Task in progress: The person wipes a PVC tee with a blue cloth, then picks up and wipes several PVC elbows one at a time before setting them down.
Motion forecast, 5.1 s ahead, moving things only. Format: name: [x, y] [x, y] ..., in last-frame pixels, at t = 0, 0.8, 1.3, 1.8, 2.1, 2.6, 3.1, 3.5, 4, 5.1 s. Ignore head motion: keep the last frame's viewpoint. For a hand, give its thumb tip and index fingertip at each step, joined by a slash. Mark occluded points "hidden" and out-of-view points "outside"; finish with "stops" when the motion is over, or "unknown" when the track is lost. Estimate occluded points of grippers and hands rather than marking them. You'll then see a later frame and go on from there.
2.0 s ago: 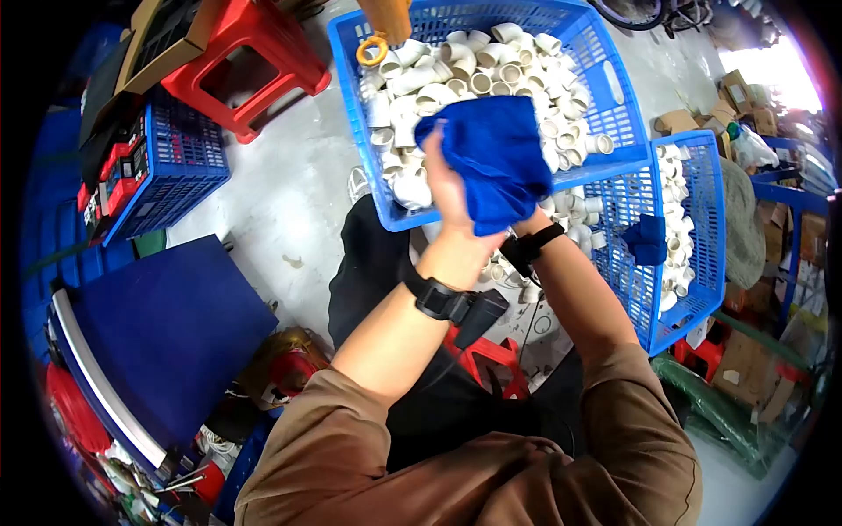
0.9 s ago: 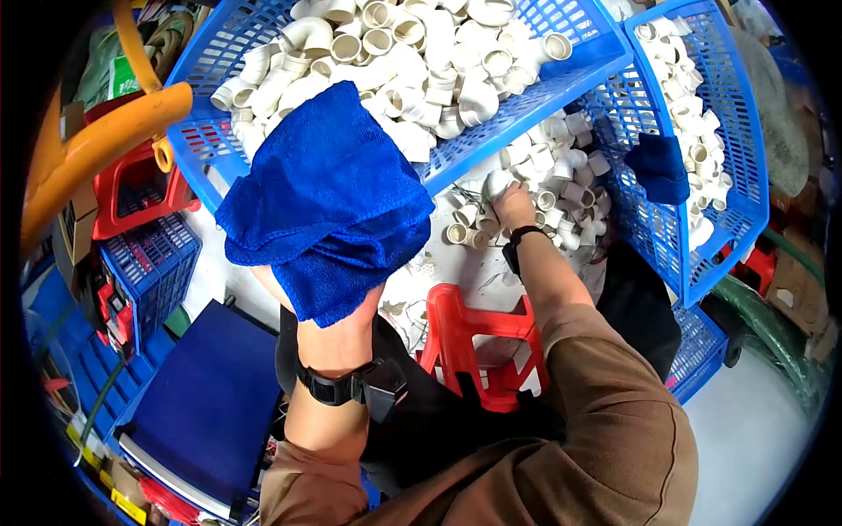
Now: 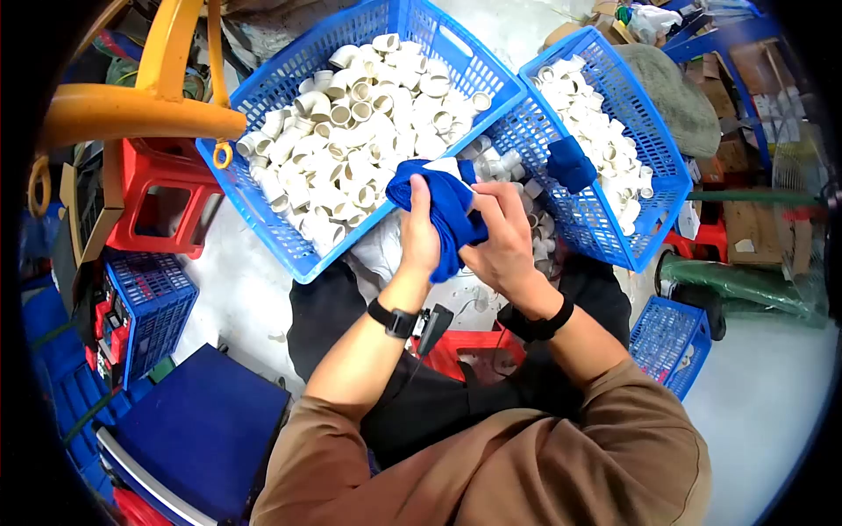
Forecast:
blue cloth: [441, 208] [447, 242] [426, 231] [432, 233] [461, 223] [450, 246] [461, 235] [447, 280] [339, 196] [357, 179]
white PVC elbow: [445, 170] [465, 211] [459, 226] [466, 242] [487, 267] [485, 253] [497, 251] [470, 243] hidden hidden
left hand: [407, 176]/[453, 172] [419, 193]/[476, 183] [403, 179]/[466, 179] [415, 195]/[468, 190] [470, 206]/[487, 207] [415, 195]/[505, 205] [486, 246]/[501, 203] [448, 214]/[493, 201] [368, 176]/[378, 172] [294, 178]/[340, 145]
right hand: [464, 223]/[470, 188] [473, 248]/[485, 212] [466, 267]/[498, 193] [465, 283]/[465, 201] [479, 289]/[485, 213] [497, 287]/[497, 206] [492, 282]/[486, 208] [491, 287]/[487, 213] [349, 245]/[344, 166] [449, 199]/[457, 179]

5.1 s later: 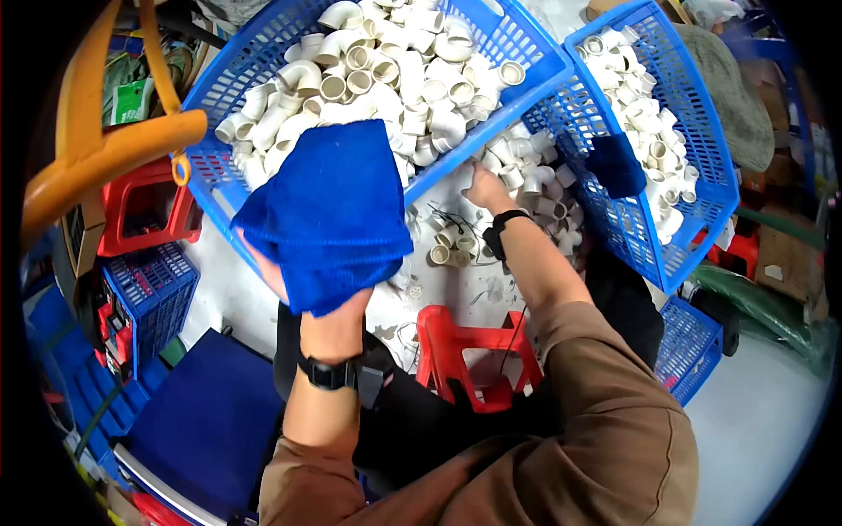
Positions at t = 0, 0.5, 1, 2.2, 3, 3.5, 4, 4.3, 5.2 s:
blue cloth: [329, 213] [352, 200] [415, 203] [685, 459] [656, 374] [666, 381] [678, 380] [668, 379] [673, 351]
white PVC elbow: hidden hidden [531, 221] [738, 382] [699, 389] [672, 398] [677, 393] [673, 393] [672, 372]
left hand: [243, 226]/[305, 164] [277, 214]/[325, 179] [353, 190]/[405, 160] [660, 483]/[704, 456] [668, 380]/[658, 347] [676, 396]/[663, 355] [687, 391]/[681, 353] [680, 385]/[678, 345] [686, 357]/[676, 324]
right hand: [467, 189]/[477, 163] [453, 167]/[454, 161] [545, 245]/[551, 203] [719, 392]/[755, 368] [682, 402]/[710, 378] [675, 420]/[705, 382] [673, 411]/[705, 367] [670, 413]/[710, 369] [669, 402]/[697, 336]

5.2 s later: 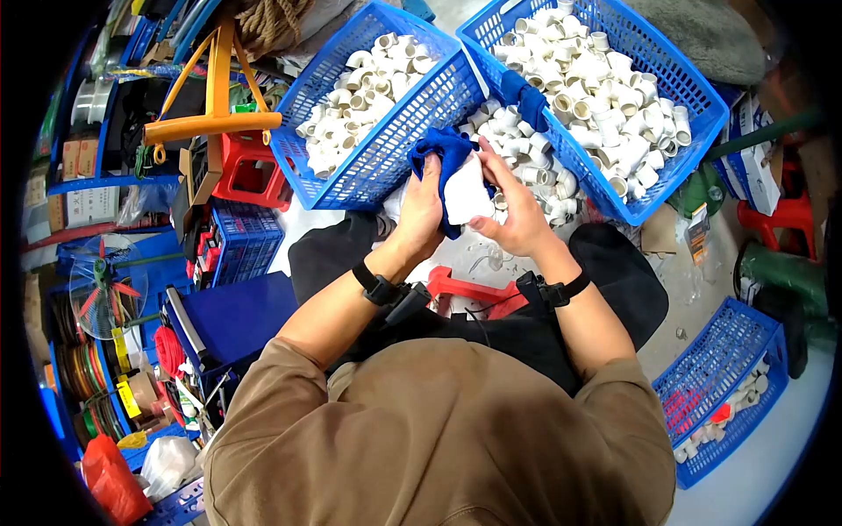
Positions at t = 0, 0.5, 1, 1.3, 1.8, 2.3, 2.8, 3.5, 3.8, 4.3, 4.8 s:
blue cloth: [439, 158] [426, 171] [446, 172] [478, 182] [438, 170] [448, 205] [434, 206] [445, 216] [428, 209] [379, 204] [429, 164]
white PVC elbow: [467, 192] [474, 189] [475, 194] [470, 201] [460, 215] [498, 176] [471, 208] [481, 200] [465, 201] [391, 75] hidden
left hand: [431, 149]/[465, 148] [395, 151]/[448, 143] [440, 156]/[480, 161] [484, 220]/[484, 164] [423, 156]/[468, 162] [448, 219]/[458, 199] [452, 205]/[457, 174] [454, 213]/[472, 178] [439, 193]/[455, 173] [359, 180]/[371, 173] [370, 137]/[431, 137]
right hand: [464, 223]/[481, 146] [482, 219]/[487, 146] [475, 229]/[488, 148] [494, 200]/[502, 142] [464, 247]/[480, 163] [503, 226]/[517, 142] [468, 249]/[485, 154] [483, 251]/[495, 144] [471, 253]/[473, 153] [390, 82]/[408, 77] [453, 146]/[455, 146]

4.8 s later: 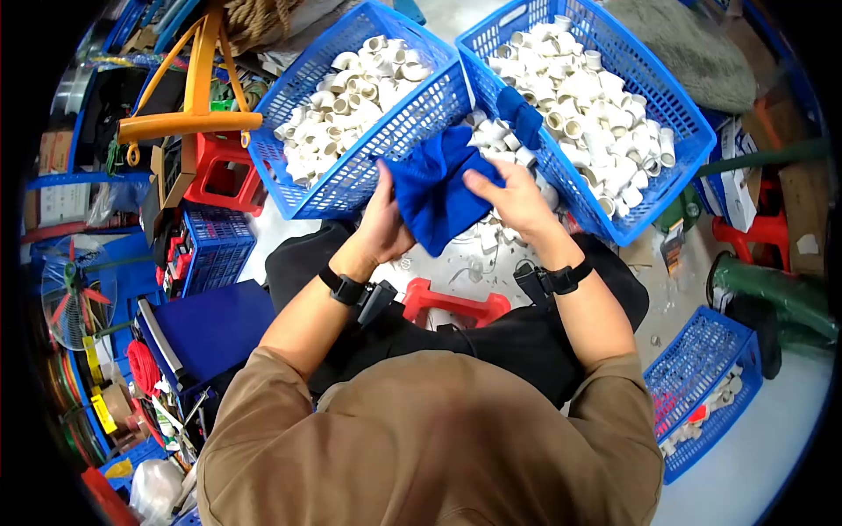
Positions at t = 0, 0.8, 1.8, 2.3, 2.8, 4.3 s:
blue cloth: [438, 187] [540, 210] [512, 234] [586, 172] [650, 145] [553, 147]
left hand: [377, 154]/[438, 156] [510, 197]/[514, 177] [495, 183]/[489, 154] [558, 116]/[552, 112] [503, 145]/[490, 145] [501, 157]/[486, 146]
right hand: [468, 171]/[465, 169] [548, 160]/[541, 155] [579, 199]/[581, 172] [647, 164]/[615, 142] [700, 172]/[687, 131] [562, 180]/[563, 109]

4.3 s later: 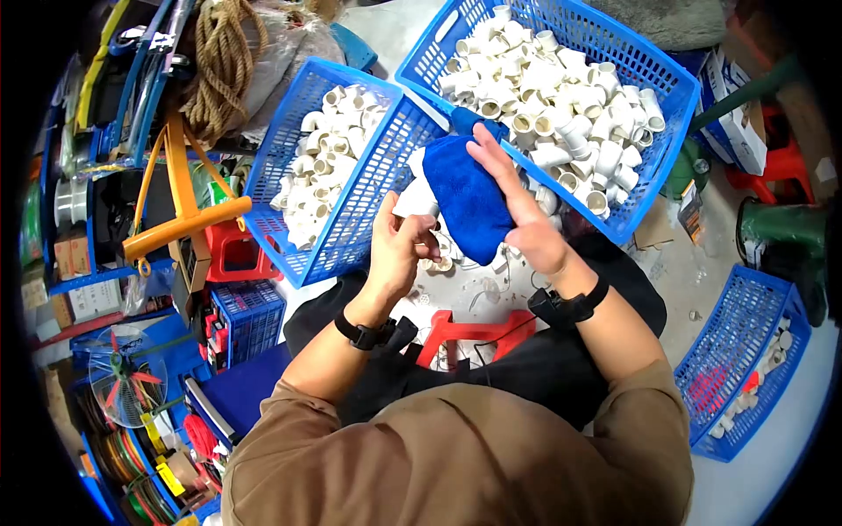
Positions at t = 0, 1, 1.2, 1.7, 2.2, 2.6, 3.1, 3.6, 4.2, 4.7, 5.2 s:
blue cloth: [467, 195] [529, 241] [542, 207] [504, 262] [488, 226] [492, 207] [502, 282] [514, 209] [660, 142] [656, 137] [636, 135]
white PVC tee: [418, 192] [469, 212] [462, 241] [460, 266] [463, 198] [447, 234] [464, 275] [474, 203] hidden hidden hidden
left hand: [431, 212]/[417, 204] [449, 252]/[431, 212] [420, 230]/[436, 209] [450, 233]/[437, 222] [430, 208]/[441, 211] [420, 196]/[424, 216] [456, 249]/[439, 236] [426, 182]/[447, 184] [435, 91]/[440, 110] [509, 203]/[494, 192] [519, 202]/[507, 195]
right hand: [487, 229]/[469, 145] [527, 179]/[486, 182] [569, 206]/[533, 155] [485, 221]/[469, 216] [509, 183]/[488, 184] [491, 247]/[489, 189] [461, 233]/[460, 238] [517, 174]/[497, 165] [711, 157]/[683, 111] [697, 156]/[675, 114] [671, 156]/[647, 122]

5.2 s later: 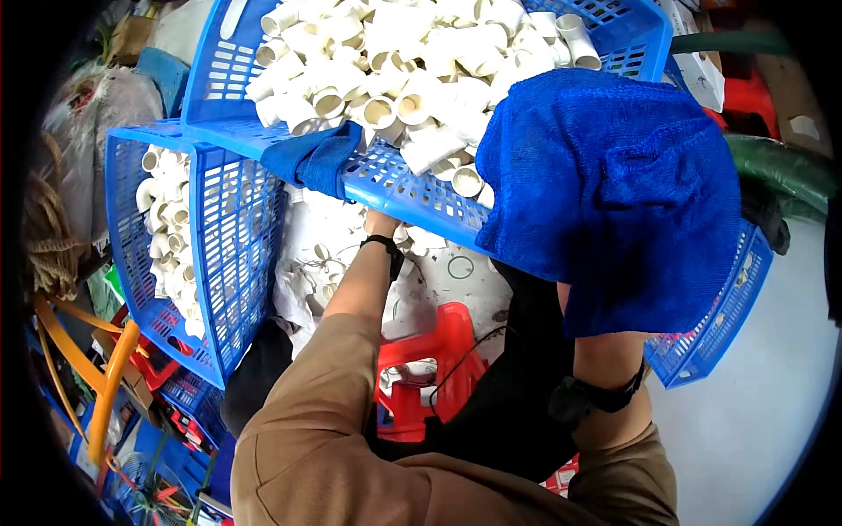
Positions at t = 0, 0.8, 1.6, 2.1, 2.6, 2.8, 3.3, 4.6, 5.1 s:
blue cloth: [612, 197] [351, 395] [375, 492] [420, 464] [674, 296] [713, 313] [708, 257] [427, 424] [367, 436]
white PVC fitting: hidden hidden hidden [364, 476] [361, 187] [427, 150] hidden hidden hidden
white PVC fitting: hidden hidden hidden hidden hidden hidden hidden [371, 453] [303, 438]
left hand: [406, 199]/[389, 190] [341, 385]/[323, 368] [356, 486]/[335, 518] [417, 497]/[363, 482] [379, 221]/[323, 187] [379, 218]/[359, 215] [425, 201]/[410, 186] [370, 493]/[322, 441] [250, 451]/[267, 394]
right hand: [679, 256]/[646, 178] [343, 416]/[341, 336] [373, 522]/[329, 461] [410, 466]/[360, 462] [729, 279]/[710, 243] [758, 283]/[771, 250] [712, 293]/[703, 229] [412, 422]/[351, 388] [364, 465]/[356, 386]

